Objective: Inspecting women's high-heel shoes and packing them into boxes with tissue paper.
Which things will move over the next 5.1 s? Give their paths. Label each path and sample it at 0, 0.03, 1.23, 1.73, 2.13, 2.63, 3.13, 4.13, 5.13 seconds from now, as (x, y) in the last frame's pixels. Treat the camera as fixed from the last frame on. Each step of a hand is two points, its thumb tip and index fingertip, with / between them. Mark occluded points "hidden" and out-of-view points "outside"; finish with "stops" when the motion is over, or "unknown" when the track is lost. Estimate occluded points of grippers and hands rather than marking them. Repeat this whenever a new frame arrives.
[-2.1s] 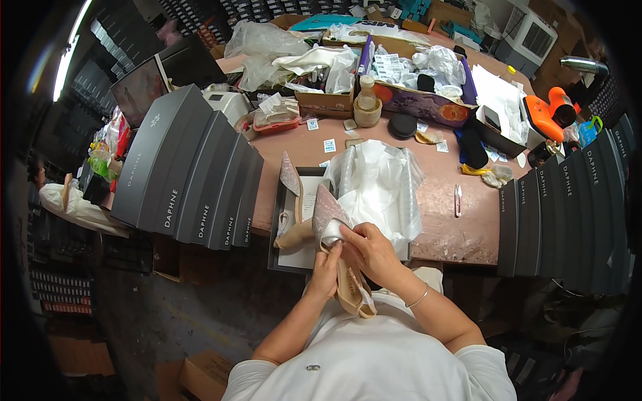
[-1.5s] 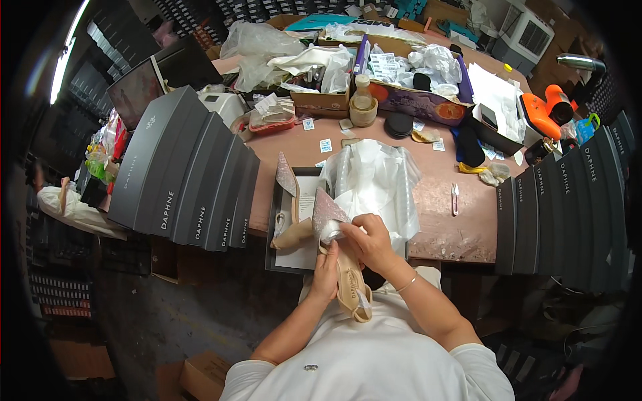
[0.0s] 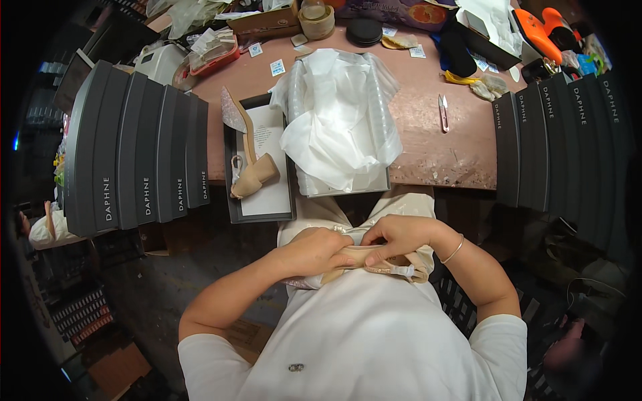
pink glitter slingback shoe: (353, 263) (353, 263) (359, 260) (358, 261) (363, 265) (351, 253) (331, 142) (343, 116) (348, 144)
pink glitter slingback shoe: (248, 148) (248, 148) (248, 148) (248, 148) (248, 148) (248, 148) (248, 148) (258, 147) (279, 159)
white toe stuffing: hidden hidden hidden hidden hidden (328, 262) (318, 105) (341, 89) (349, 119)
left hand: (351, 262)/(346, 250) (351, 262)/(346, 250) (357, 255)/(348, 246) (362, 255)/(344, 251) (368, 257)/(349, 251) (360, 203)/(348, 206) (307, 179)/(323, 161) (245, 163)/(250, 157) (259, 180)/(267, 159)
right hand: (368, 264)/(366, 253) (367, 267)/(369, 254) (403, 229)/(380, 236) (405, 233)/(380, 244) (409, 231)/(381, 246) (394, 248)/(379, 246) (359, 191)/(340, 180) (358, 140)/(344, 132) (353, 185)/(346, 157)

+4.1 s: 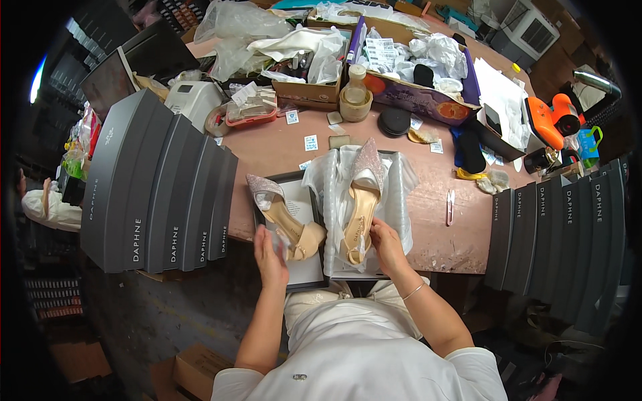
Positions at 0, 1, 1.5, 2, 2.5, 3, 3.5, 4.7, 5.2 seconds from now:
pink glitter slingback shoe: (363, 203) (371, 239) (369, 237) (362, 239) (372, 274) (429, 231) stops
pink glitter slingback shoe: (284, 218) (313, 245) (315, 244) (305, 255) (321, 270) (347, 243) (411, 261) (338, 301) (339, 276)
white tissue shoe bag: (346, 206) (346, 206) (346, 206) (346, 206) (346, 206) (346, 206) (360, 207) (262, 259) (268, 258)
white toe stuffing: (366, 177) (377, 220) (373, 208) hidden hidden hidden hidden hidden hidden
left hand: (270, 230)/(273, 224) (293, 260)/(299, 240) (289, 258)/(306, 238) (299, 278)/(302, 258) (305, 236)/(327, 230) (328, 268)/(336, 252) (361, 163)/(357, 150) (287, 268)/(281, 264) (280, 249)/(277, 239)
right hand: (374, 228)/(362, 217) (372, 276)/(368, 250) (373, 274)/(372, 247) (382, 270)/(378, 257) (382, 238)/(366, 227) (413, 218)/(414, 188) (431, 308)/(412, 258) (372, 316)/(337, 276) (387, 286)/(343, 270)

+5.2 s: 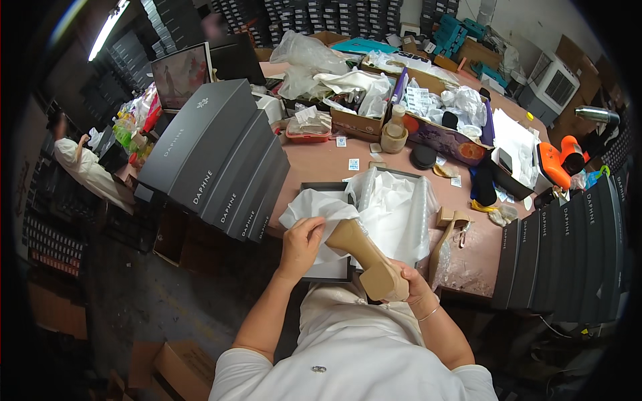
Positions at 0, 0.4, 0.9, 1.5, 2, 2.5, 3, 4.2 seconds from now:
pink glitter slingback shoe: (367, 261) (364, 239) (378, 258) (372, 238) (362, 251) (421, 222) (409, 220) hidden
white tissue shoe bag: (319, 221) (360, 220) (379, 237) (378, 212) (365, 224) (444, 207) (422, 208) hidden
white tissue shoe bag: (389, 213) (389, 213) (389, 213) (389, 213) (389, 213) (389, 213) (412, 147) (376, 211)
left hand: (323, 228)/(322, 219) (354, 265)/(370, 255) (326, 230)/(316, 211) (356, 268)/(362, 250) (322, 245)/(327, 232) (396, 249)/(381, 210) (393, 143)/(396, 137) (432, 229)/(405, 190)
right hand: (407, 272)/(369, 261) (358, 247)/(350, 231) (367, 275)/(365, 244) (364, 264)/(364, 241) (341, 259)/(345, 230) (437, 248)/(434, 229) (415, 226)/(410, 218) (422, 330)/(448, 261)

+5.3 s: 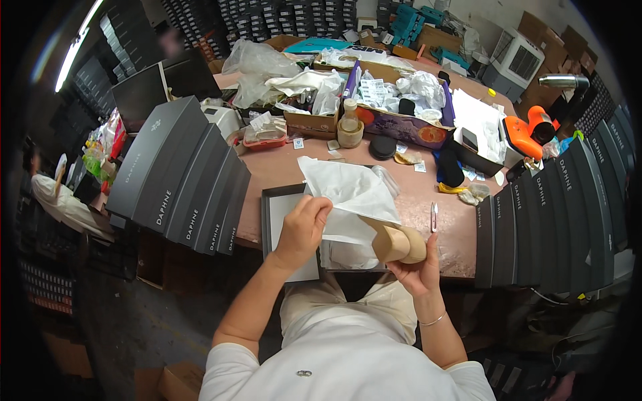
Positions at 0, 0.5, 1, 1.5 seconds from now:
pink glitter slingback shoe: (389, 239) (396, 237) (444, 220) (444, 220)
pink glitter slingback shoe: hidden hidden (348, 223) (366, 220)
white tissue shoe bag: (351, 255) (351, 255) (351, 255) (367, 214)
white tissue shoe bag: (348, 196) (394, 218) (443, 217) (443, 217)
left hand: (331, 211)/(332, 208) (410, 282)/(420, 274) (331, 284)/(336, 295) (337, 253)/(340, 263)
right hand: (437, 236)/(398, 234) (429, 255)/(410, 235) (396, 252)/(402, 235) (368, 239)/(375, 229)

